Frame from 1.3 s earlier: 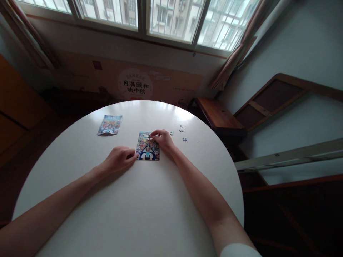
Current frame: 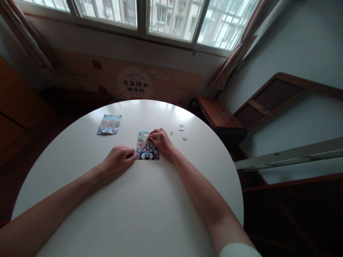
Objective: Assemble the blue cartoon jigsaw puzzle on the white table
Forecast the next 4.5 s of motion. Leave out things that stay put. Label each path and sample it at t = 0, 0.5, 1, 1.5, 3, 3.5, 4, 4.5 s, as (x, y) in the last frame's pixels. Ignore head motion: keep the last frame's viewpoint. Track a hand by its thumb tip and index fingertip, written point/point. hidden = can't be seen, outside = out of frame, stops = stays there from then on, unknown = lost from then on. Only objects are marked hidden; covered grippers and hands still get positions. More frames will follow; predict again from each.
small jigsaw piece: (181, 130) (181, 130) (181, 130) (181, 130) (155, 136) (152, 134) (152, 134) (152, 137)
right hand: (151, 138)/(147, 140) (157, 135)/(148, 136) (158, 132)/(151, 132) (187, 124)/(185, 123) (158, 136)/(155, 136) (155, 135)/(152, 135) stops

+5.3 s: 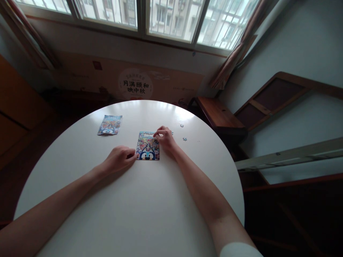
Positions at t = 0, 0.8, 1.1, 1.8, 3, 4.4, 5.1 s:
small jigsaw piece: (185, 139) (185, 139) (185, 139) (185, 139) (184, 139) (145, 129) (145, 133)
right hand: (156, 135)/(152, 137) (171, 126)/(168, 125) (182, 125)/(181, 123) (181, 129)/(180, 128) (185, 141)/(186, 139) (147, 129)/(144, 128) (146, 133)/(144, 132)

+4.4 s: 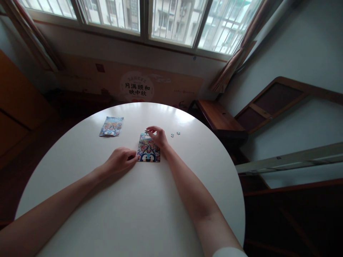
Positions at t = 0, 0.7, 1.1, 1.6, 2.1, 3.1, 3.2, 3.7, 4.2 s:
small jigsaw piece: (172, 136) (172, 136) (172, 136) (172, 136) (172, 136) (172, 135) (172, 135) (170, 135) (165, 131)
right hand: (148, 131)/(145, 130) (148, 135)/(145, 134) (148, 135)/(146, 134) (152, 134)/(146, 135) (158, 129)/(151, 130) (173, 137)/(173, 133) (172, 138)/(173, 134) (171, 138)/(172, 136) (167, 134)/(166, 132)

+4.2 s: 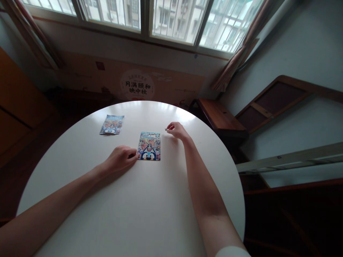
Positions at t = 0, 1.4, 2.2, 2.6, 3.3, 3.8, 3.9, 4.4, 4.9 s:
small jigsaw piece: (179, 132) (179, 132) (179, 132) (178, 132) (170, 132) (156, 134) stops
small jigsaw piece: (166, 129) (152, 133) hidden hidden hidden hidden hidden hidden hidden
right hand: (167, 132)/(167, 130) (154, 134)/(150, 134) (180, 129)/(176, 125) (179, 134)/(178, 130) (171, 131)/(170, 130) (157, 134)/(156, 133) stops

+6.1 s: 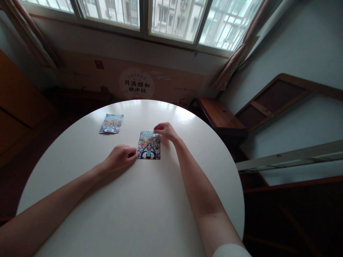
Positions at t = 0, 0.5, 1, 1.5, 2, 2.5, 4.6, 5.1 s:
printed puzzle packet: (111, 124) (111, 124) (111, 124) (111, 124) (111, 124) (111, 124) (205, 137) (207, 138)
left hand: (138, 154)/(130, 159) (139, 154)/(130, 159) (138, 154)/(130, 159) (138, 154)/(130, 159) (138, 154)/(130, 159) (135, 148)/(128, 154) (139, 148)/(142, 139) (130, 142)/(131, 135)
right hand: (154, 132)/(153, 130) (154, 134)/(154, 132) (155, 134)/(154, 134) (167, 126)/(165, 126) (166, 128)/(165, 128) (166, 129)/(164, 128) (206, 136)/(206, 135) (135, 148)/(142, 136)

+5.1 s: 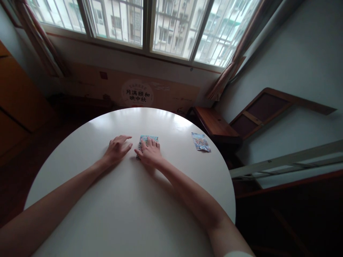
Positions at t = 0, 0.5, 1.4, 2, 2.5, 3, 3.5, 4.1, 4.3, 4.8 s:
blue cartoon jigsaw puzzle: (148, 148) (176, 139) (181, 138) (181, 138) (181, 138) (178, 139) (169, 143) (168, 149) stops
right hand: (136, 149)/(142, 139) (169, 140)/(169, 132) unknown

